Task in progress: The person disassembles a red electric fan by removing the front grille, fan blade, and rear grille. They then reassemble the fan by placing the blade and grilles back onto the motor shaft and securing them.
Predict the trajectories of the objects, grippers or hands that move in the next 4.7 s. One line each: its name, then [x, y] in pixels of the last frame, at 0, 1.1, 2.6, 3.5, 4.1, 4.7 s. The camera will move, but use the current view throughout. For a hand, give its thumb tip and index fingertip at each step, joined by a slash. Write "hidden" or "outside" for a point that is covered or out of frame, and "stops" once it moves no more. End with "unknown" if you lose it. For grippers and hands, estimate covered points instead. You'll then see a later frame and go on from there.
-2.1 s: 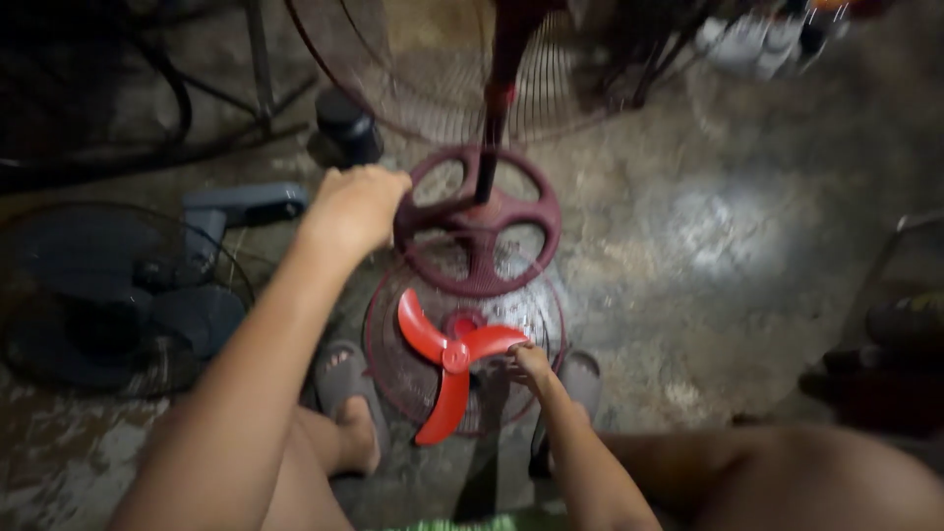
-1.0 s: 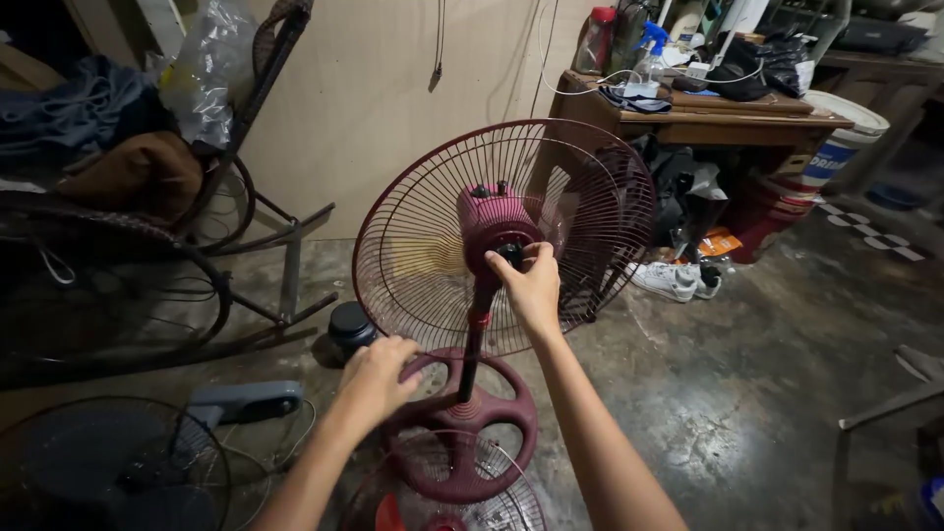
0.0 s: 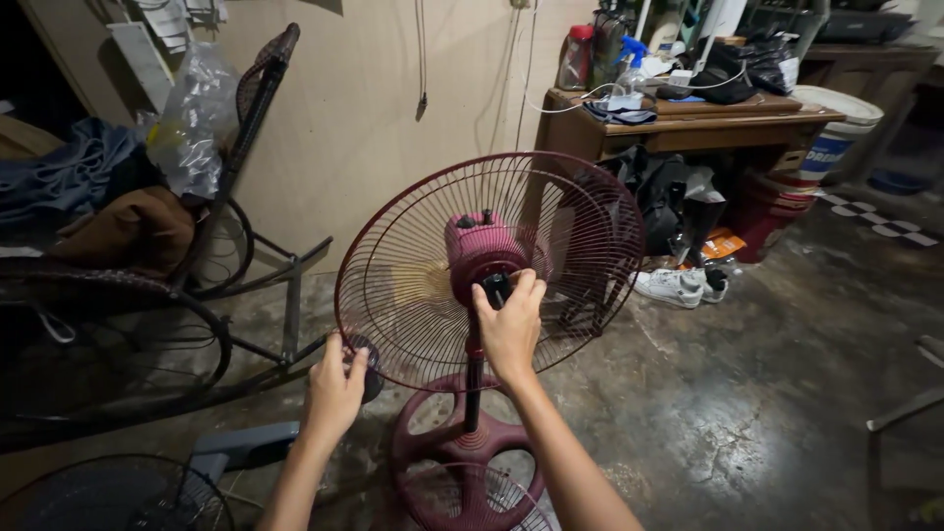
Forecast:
left hand: [363, 349]/[352, 338] [358, 351]/[353, 351] [384, 301]/[368, 323] [386, 299]/[358, 331] [385, 299]/[354, 340] [387, 299]/[353, 342]

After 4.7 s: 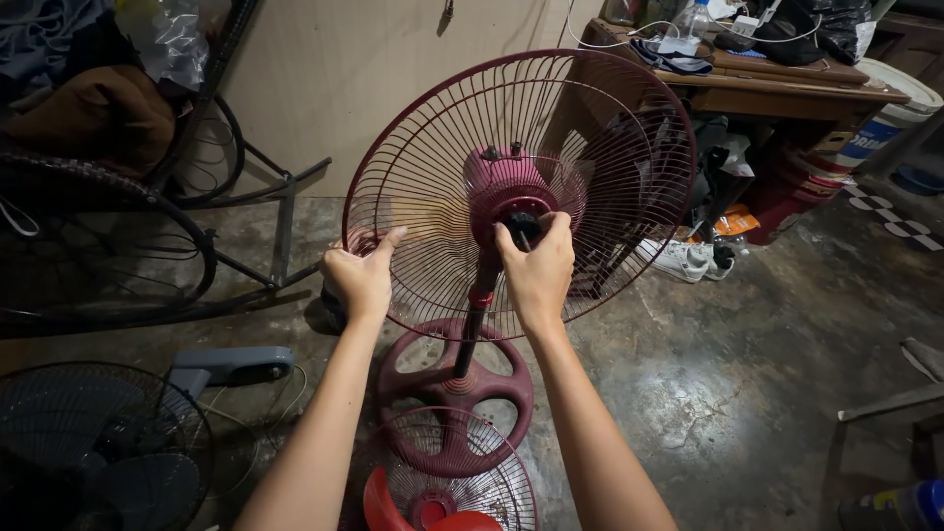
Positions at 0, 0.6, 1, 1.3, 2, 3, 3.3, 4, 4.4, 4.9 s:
left hand: [402, 227]/[362, 271] [400, 225]/[362, 266] [402, 226]/[379, 240] [400, 233]/[381, 245] [401, 229]/[384, 241] [398, 229]/[366, 267] stops

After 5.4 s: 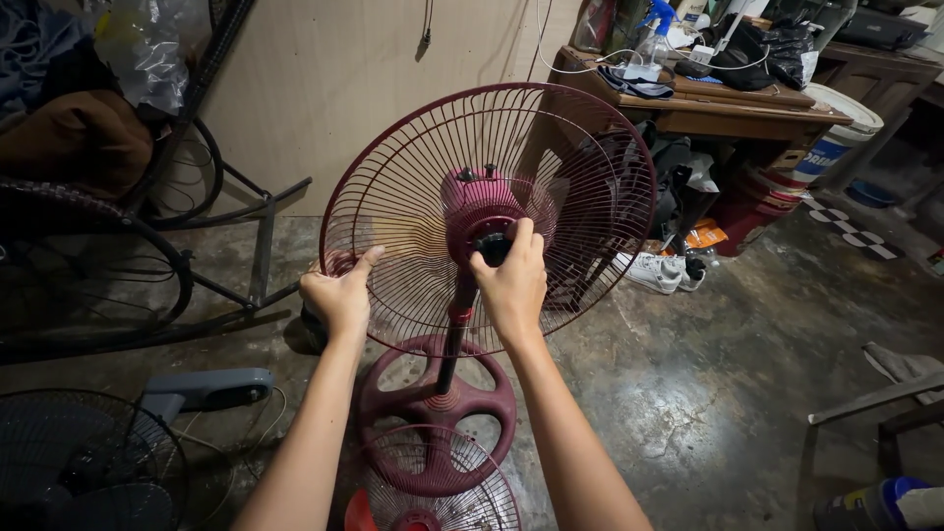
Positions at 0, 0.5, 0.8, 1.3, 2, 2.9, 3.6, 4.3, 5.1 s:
black grille lock nut: [493, 246] [495, 247] [499, 245] [498, 244] [490, 247] [495, 249] [490, 250] [526, 310] [615, 307]
left hand: [377, 247]/[345, 289] [378, 245]/[343, 289] [377, 246]/[342, 290] [378, 246]/[343, 290] [379, 246]/[342, 289] [379, 247]/[345, 287] [379, 247]/[342, 288] [382, 249]/[362, 261] [382, 250]/[352, 281]
right hand: [472, 248]/[511, 231] [472, 244]/[516, 234] [479, 237]/[515, 237] [478, 240]/[518, 239] [470, 250]/[515, 220] [476, 245]/[515, 240] [474, 258]/[510, 235] [522, 294]/[524, 279] [608, 279]/[625, 258]

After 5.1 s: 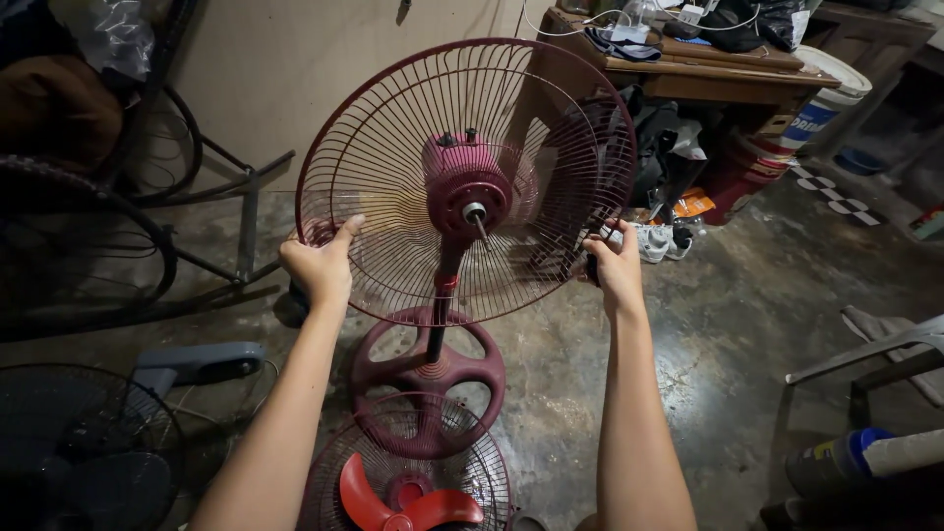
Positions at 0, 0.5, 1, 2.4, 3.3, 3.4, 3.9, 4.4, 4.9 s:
maroon rear fan grille: [469, 193] [475, 214] [474, 300] [416, 522] [410, 516] stops
black grille lock nut: [594, 267] [619, 291] [642, 425] [474, 509] outside stops
left hand: [358, 215]/[329, 247] [356, 239]/[331, 264] [329, 288]/[318, 305] [323, 519]/[311, 516] [340, 467]/[344, 465] [358, 436]/[365, 429] [385, 358]/[404, 362] [381, 333]/[420, 344] [363, 335]/[427, 346]
right hand: [590, 241]/[607, 220] [612, 258]/[625, 245] [629, 366]/[633, 360] [466, 511]/[480, 507] [444, 452]/[445, 444] [452, 438]/[455, 429] [469, 353]/[431, 379] [518, 332]/[465, 355] [514, 333]/[460, 338]

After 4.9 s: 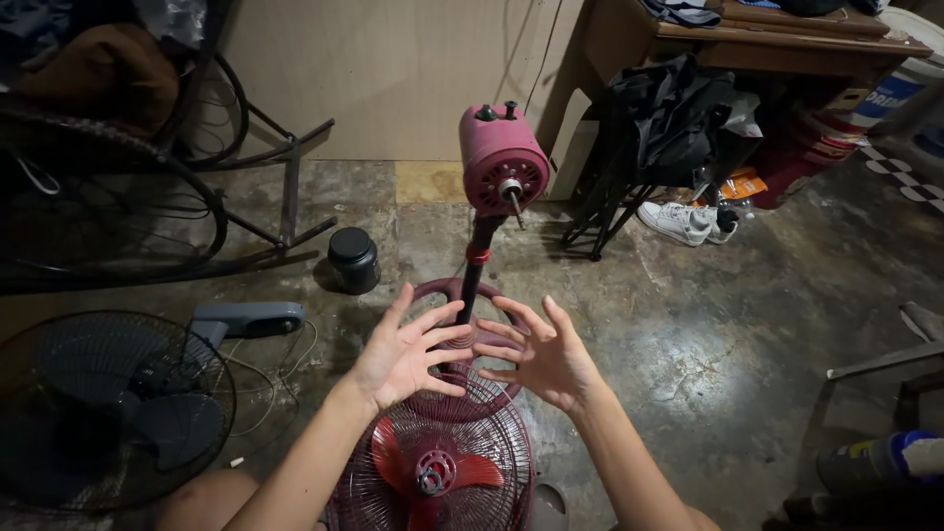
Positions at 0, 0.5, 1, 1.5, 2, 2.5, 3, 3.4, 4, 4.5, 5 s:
maroon rear fan grille: [435, 465] [435, 465] [435, 465] [435, 465] [435, 465] [435, 465] [435, 465] [435, 465] [435, 465] [443, 483] [442, 482]
black grille lock nut: [429, 482] [429, 482] [429, 482] [429, 482] [429, 482] [429, 482] [429, 482] [429, 482] [434, 500] [438, 514] [449, 491]
left hand: [402, 289]/[461, 306] [379, 285]/[453, 300] [349, 283]/[436, 280] [338, 277]/[424, 268] [327, 276]/[412, 266] [334, 271]/[415, 261] [349, 274]/[424, 265] [350, 274]/[420, 262] [408, 385]/[390, 380] [369, 498]/[337, 479] [348, 490]/[340, 478]
right hand: [549, 297]/[494, 300] [561, 298]/[495, 304] [605, 295]/[533, 283] [612, 299]/[538, 278] [616, 293]/[533, 274] [619, 292]/[537, 273] [617, 291]/[535, 273] [614, 290]/[531, 273] [444, 440]/[454, 427] outside/[446, 488] [445, 501]/[454, 478]

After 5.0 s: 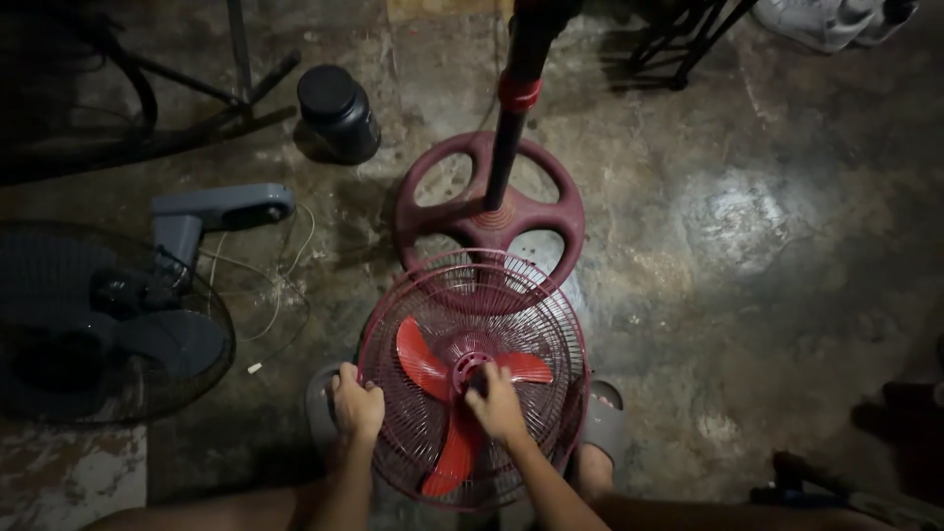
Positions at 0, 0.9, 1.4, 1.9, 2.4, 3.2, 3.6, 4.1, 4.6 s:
maroon rear fan grille: [470, 372] [460, 371] [553, 491] hidden outside outside outside outside outside
black grille lock nut: [478, 382] hidden hidden hidden outside outside outside outside hidden
left hand: [369, 382]/[360, 370] [330, 342]/[337, 359] [206, 275]/[271, 294] outside outside outside outside outside outside
right hand: [475, 392]/[484, 368] [560, 341]/[586, 337] [808, 279]/[787, 277] outside outside outside outside outside outside

